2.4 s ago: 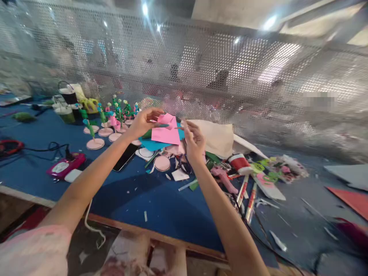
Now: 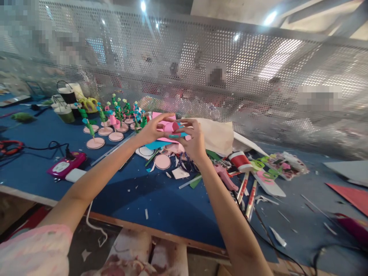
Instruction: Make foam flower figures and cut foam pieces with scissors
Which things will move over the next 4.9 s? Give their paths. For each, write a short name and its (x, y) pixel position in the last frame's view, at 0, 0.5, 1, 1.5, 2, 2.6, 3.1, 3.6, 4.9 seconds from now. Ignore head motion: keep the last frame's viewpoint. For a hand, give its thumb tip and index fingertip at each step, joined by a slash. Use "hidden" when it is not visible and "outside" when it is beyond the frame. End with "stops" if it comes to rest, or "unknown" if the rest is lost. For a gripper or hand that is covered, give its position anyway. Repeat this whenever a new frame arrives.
small pink foam piece: (172, 129) (172, 136) (164, 141) (161, 154) (165, 155) (161, 152) hidden hidden (165, 152)
pink hot glue gun: (225, 177) (225, 177) (225, 177) (217, 169) (232, 162) (204, 157) (210, 159) (223, 158) (190, 166)
red and white paper cup: (239, 160) (239, 160) (239, 160) (239, 160) (230, 154) (180, 144) (181, 143) (179, 122) (182, 120)
left hand: (174, 137)/(176, 116) (171, 135)/(176, 131) (168, 147)/(160, 152) (161, 157)/(164, 154) (160, 158)/(169, 157) (160, 155)/(162, 154) (170, 149)/(170, 151) (178, 123)/(175, 125) (161, 154)/(166, 153)
right hand: (171, 133)/(173, 135) (176, 132)/(180, 135) (175, 130)/(177, 129) (213, 170)/(222, 163) (226, 163)/(231, 166) (204, 148)/(202, 156) (207, 151)/(202, 158) (220, 151)/(213, 157) (186, 167)/(184, 172)

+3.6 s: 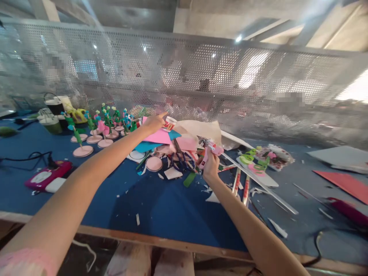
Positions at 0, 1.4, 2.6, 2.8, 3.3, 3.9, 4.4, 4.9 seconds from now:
small pink foam piece: hidden (156, 154) (157, 154) (157, 154) (156, 155) (143, 145) (140, 146) (140, 146)
pink hot glue gun: (210, 150) (178, 161) (177, 161) (177, 161) (178, 160) (207, 158) (220, 174) (220, 174)
left hand: (167, 124)/(164, 127) (152, 156)/(157, 155) (152, 155)/(156, 154) (152, 155)/(156, 154) (155, 155)/(156, 154) (140, 145)/(143, 144) (138, 146)/(139, 145) (138, 145)/(140, 145)
right hand: (207, 146)/(203, 154) (176, 164)/(176, 171) (174, 165)/(176, 176) (173, 166)/(176, 178) (175, 164)/(178, 174) (205, 161)/(211, 159) (159, 155)/(168, 158) (152, 151)/(155, 154)

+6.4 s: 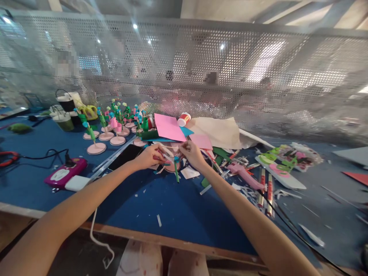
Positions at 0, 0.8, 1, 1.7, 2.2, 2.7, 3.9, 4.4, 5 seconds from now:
small pink foam piece: (161, 156) (158, 147) (157, 147) (158, 148) (162, 152) stops
green stem with blue foam flower: (177, 167) (180, 161) (180, 161) (177, 167) (182, 170) (189, 167) (188, 159) (186, 163) (179, 157)
white foam piece with drawn circles: (165, 150) (162, 141) (162, 141) (161, 141) (161, 139) (160, 139) (156, 163) stops
left hand: (167, 164)/(165, 163) (163, 153)/(164, 154) (163, 153)/(164, 152) (164, 155)/(165, 155) (165, 157)/(167, 155) (166, 156)/(167, 154) (165, 156)/(165, 156) (160, 155)/(164, 152) (162, 153)/(163, 152)
right hand: (178, 146)/(181, 146) (170, 164)/(175, 166) (170, 164)/(175, 165) (173, 164)/(181, 165) (172, 152)/(175, 159) (177, 145)/(178, 154) (184, 142)/(188, 146) (179, 151)/(179, 153) (176, 153)/(177, 154)

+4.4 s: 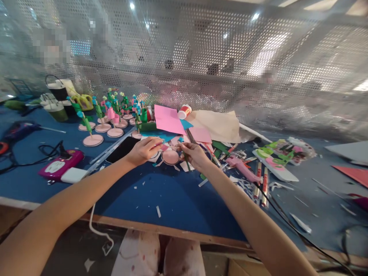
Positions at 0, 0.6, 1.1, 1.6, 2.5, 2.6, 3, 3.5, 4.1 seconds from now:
green stem with blue foam flower: (186, 156) (178, 151) (173, 145) (169, 150) stops
right hand: (179, 144)/(178, 146) (176, 146)/(176, 147) (170, 148)/(168, 151) (166, 150)/(164, 156) (164, 148)/(161, 155) stops

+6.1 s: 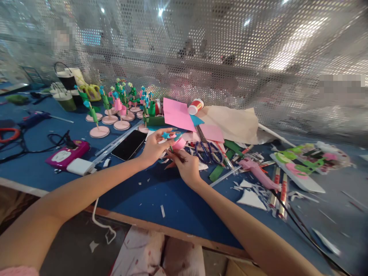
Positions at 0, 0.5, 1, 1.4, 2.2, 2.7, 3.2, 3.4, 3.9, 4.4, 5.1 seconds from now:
small pink foam piece: (179, 143) (178, 145) (177, 145) (176, 145) (176, 145) (175, 146) (175, 145) (174, 146) (165, 143) (167, 148) (165, 149)
left hand: (175, 140)/(173, 130) (176, 140)/(173, 130) (175, 139)/(171, 131) (177, 142)/(174, 130) (177, 141)/(176, 137) (178, 141)/(174, 140) (178, 140)/(175, 139) (177, 140)/(173, 140) (179, 145)/(176, 141) (177, 144)/(176, 141) (175, 145)/(172, 141)

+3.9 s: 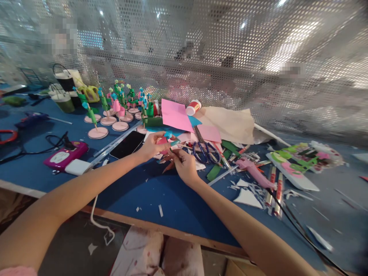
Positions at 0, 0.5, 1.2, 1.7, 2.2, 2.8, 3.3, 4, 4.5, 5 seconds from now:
small pink foam piece: (163, 143) (164, 149) (163, 149) (162, 149) (162, 149) (163, 146) (165, 144) (168, 149) (169, 155) (174, 143)
right hand: (169, 151)/(167, 155) (169, 151)/(168, 157) (169, 151)/(168, 156) (168, 152)/(168, 156) (168, 151)/(167, 155) (165, 154)/(165, 154) (169, 155)/(171, 155) (173, 153)/(177, 153) (164, 163)/(167, 159) unknown

